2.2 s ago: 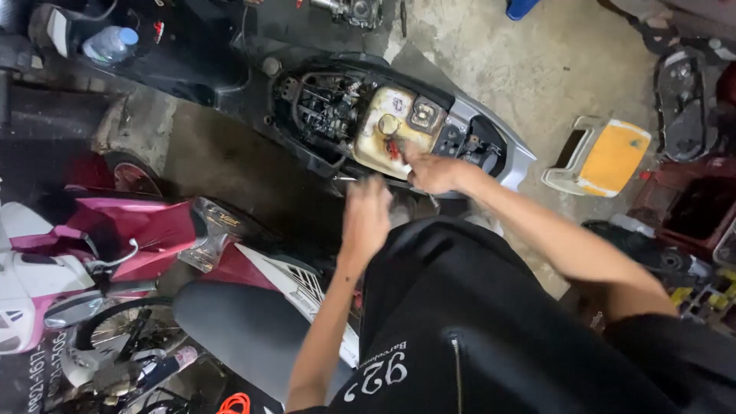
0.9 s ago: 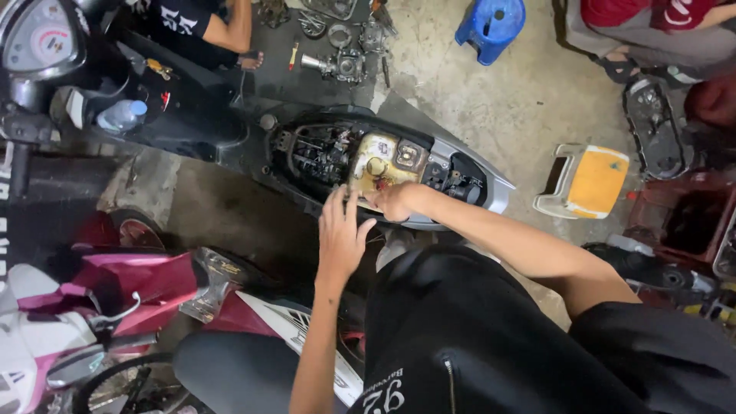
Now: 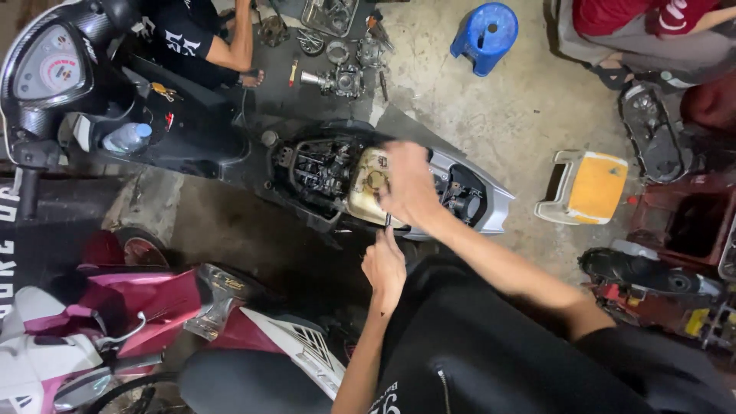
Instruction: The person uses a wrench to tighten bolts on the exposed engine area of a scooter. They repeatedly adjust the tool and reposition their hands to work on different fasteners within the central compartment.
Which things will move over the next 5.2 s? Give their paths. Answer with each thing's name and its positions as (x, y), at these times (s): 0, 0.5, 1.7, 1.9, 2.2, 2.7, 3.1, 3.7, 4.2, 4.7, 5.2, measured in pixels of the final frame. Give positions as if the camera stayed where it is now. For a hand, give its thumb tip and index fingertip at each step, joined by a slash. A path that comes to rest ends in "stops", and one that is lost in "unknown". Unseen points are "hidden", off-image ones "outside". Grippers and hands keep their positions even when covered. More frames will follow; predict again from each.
metal T-handle socket wrench: (388, 221) (371, 211) (379, 225) (385, 227) (403, 234) (387, 214) (395, 220) (391, 218) (389, 221) (385, 227) (370, 235)
left hand: (392, 229)/(388, 241) (371, 230)/(359, 227) (383, 233)/(376, 231) (390, 235)/(398, 242) (414, 238)/(426, 259) (390, 229)/(385, 228) (409, 232)/(415, 239) (386, 225)/(381, 230) (386, 229)/(382, 234) (383, 230)/(394, 239) (374, 240)/(383, 235)
right hand: (382, 185)/(387, 148) (397, 219)/(389, 208) (382, 216)/(389, 220) (382, 178)/(386, 189) (389, 230)/(393, 223) (397, 200)/(385, 204) (391, 220)/(403, 219) (409, 194)/(387, 186) (418, 220)/(413, 214) (419, 218)/(413, 215) (409, 223)/(411, 219)

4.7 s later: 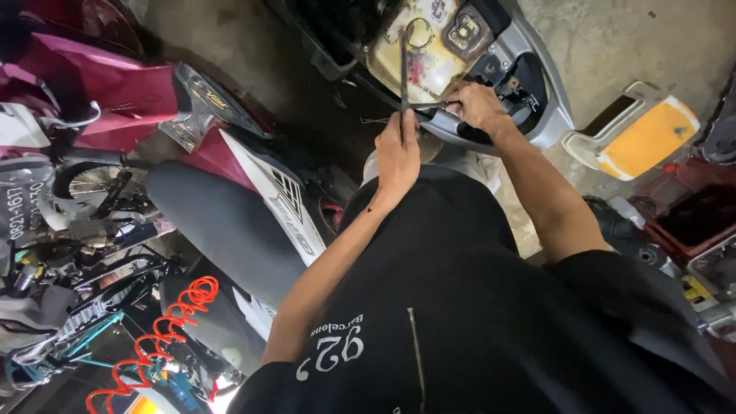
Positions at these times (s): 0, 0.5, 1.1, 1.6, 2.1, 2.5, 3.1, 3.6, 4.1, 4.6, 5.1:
metal T-handle socket wrench: (407, 105) (385, 108) (354, 132) (354, 131) (355, 129) (356, 132) (367, 120) (366, 111) (361, 117) (354, 132) (367, 142)
left hand: (407, 114)/(415, 130) (390, 122)/(405, 121) (363, 146)/(370, 152) (360, 139)/(370, 154) (360, 139)/(370, 155) (362, 138)/(372, 153) (373, 129)/(384, 146) (372, 120)/(382, 138) (366, 126)/(378, 142) (357, 141)/(369, 157) (370, 149)/(379, 168)
right hand: (450, 107)/(444, 100) (436, 108)/(439, 104) (439, 107)/(445, 106) (434, 112)/(446, 95) (448, 111)/(450, 101) (451, 83)/(453, 88) (451, 95)/(453, 97) (439, 93)/(451, 91) (456, 71)/(454, 65) (457, 51)/(460, 48) (457, 51)/(466, 43)

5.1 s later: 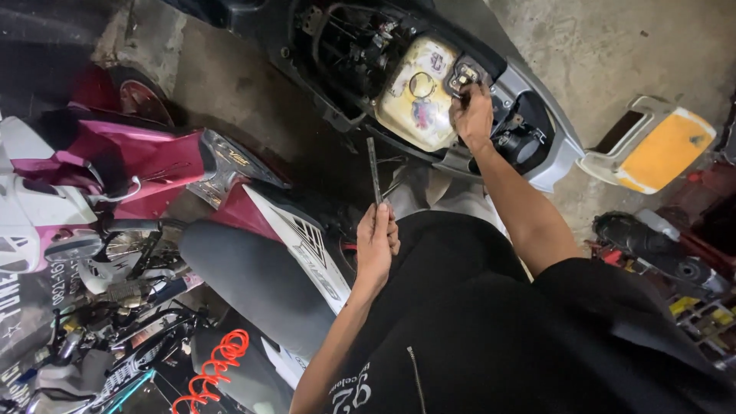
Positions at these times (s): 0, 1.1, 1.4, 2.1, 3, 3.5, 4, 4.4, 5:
metal T-handle socket wrench: (379, 198) (539, 195) (555, 193) (509, 185) (444, 148) (453, 171) (469, 177) (478, 175) (495, 168)
left hand: (383, 204)/(393, 221) (486, 198)/(493, 203) (474, 168)/(479, 141) (480, 155)/(477, 136) (426, 109)/(431, 99) (448, 128)/(466, 117) (471, 179)/(461, 152) (479, 186)/(464, 153) (484, 175)/(468, 183)
right hand: (455, 99)/(463, 90) (551, 198)/(538, 208) (544, 201)/(535, 225) (498, 191)/(496, 201) (433, 147)/(444, 148) (451, 180)/(447, 188) (456, 207)/(452, 191) (479, 212)/(475, 199) (530, 151)/(544, 140)

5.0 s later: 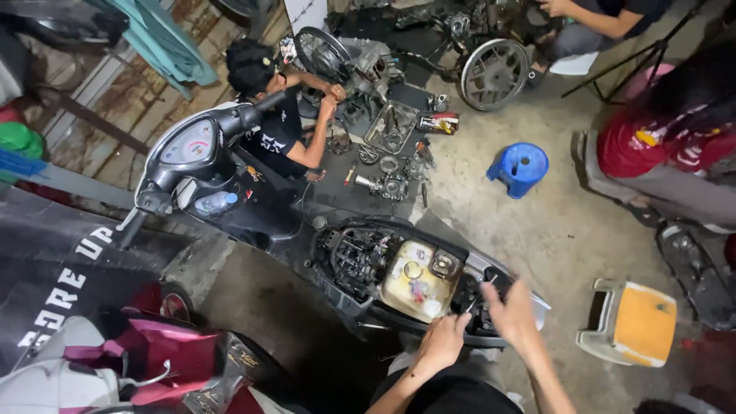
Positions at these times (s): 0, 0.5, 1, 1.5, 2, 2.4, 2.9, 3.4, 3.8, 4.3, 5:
left hand: (468, 315)/(460, 329) (425, 340)/(425, 338) (458, 304)/(463, 274) (459, 287)/(457, 277) (472, 318)/(451, 338) (475, 327)/(469, 351) (466, 253)/(452, 240) (474, 246)/(487, 257) (426, 259)/(437, 264) (432, 296)/(441, 295) (476, 309)/(466, 339)
right hand: (486, 283)/(495, 277) (474, 290)/(479, 298) (452, 309)/(460, 280) (479, 305)/(479, 304) (480, 295)/(484, 261) (473, 294)/(471, 296) (459, 292)/(465, 294) (460, 318)/(454, 332) (478, 313)/(485, 330) (487, 292)/(492, 301) (485, 274)/(522, 277)

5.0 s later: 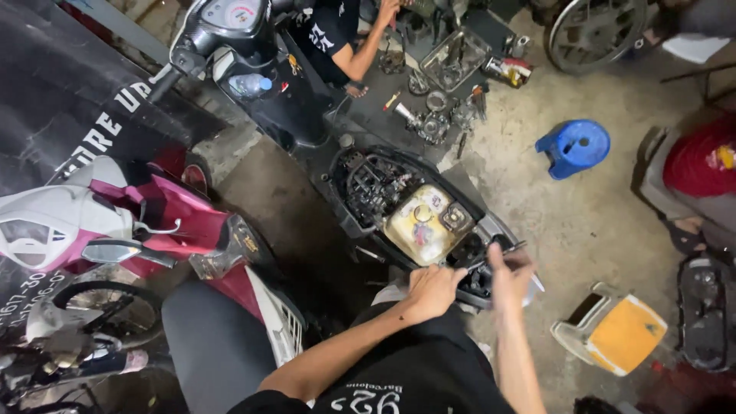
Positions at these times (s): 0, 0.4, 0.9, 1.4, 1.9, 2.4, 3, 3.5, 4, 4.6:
metal T-handle socket wrench: (480, 265) (472, 282) (453, 249) (456, 250) (453, 248) (458, 247) (440, 224) (447, 239) (440, 243) (446, 242)
left hand: (472, 268)/(451, 290) (463, 286)/(456, 311) (454, 251)/(452, 232) (437, 251)/(437, 233) (452, 256)/(434, 265) (451, 267)/(449, 271) (425, 226)/(435, 203) (428, 231)/(434, 230) (426, 253)/(424, 248) (426, 258)/(425, 268)
right hand: (494, 240)/(529, 254) (487, 257)/(497, 257) (458, 256)/(455, 248) (468, 243)/(475, 273) (462, 226)/(486, 240) (470, 224)/(464, 245) (443, 221)/(450, 236) (447, 253)/(462, 246) (459, 253)/(461, 250) (445, 229)/(446, 234)

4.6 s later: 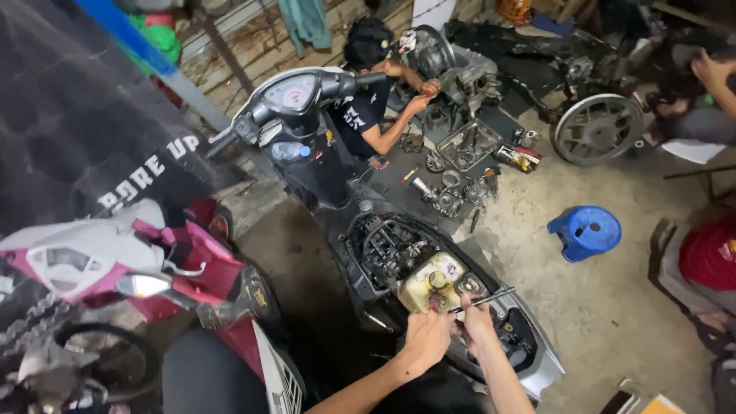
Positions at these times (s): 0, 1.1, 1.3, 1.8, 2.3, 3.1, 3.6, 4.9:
metal T-handle socket wrench: (466, 306) (471, 289) (474, 299) (481, 315) (489, 303) (461, 312) (459, 314) (461, 324)
left hand: (445, 320)/(444, 331) (470, 292)/(463, 279) (471, 299)/(456, 292) (476, 319)/(467, 330) (478, 239)/(477, 251) (442, 288)/(463, 276) (454, 318)/(442, 309) (450, 333)/(458, 321)
right hand: (465, 293)/(466, 298) (471, 298)/(478, 308) (480, 306)/(478, 300) (480, 298)/(475, 295) (506, 286)/(488, 290) (458, 323)/(456, 313) (465, 330)/(473, 319) (471, 312)/(481, 304)

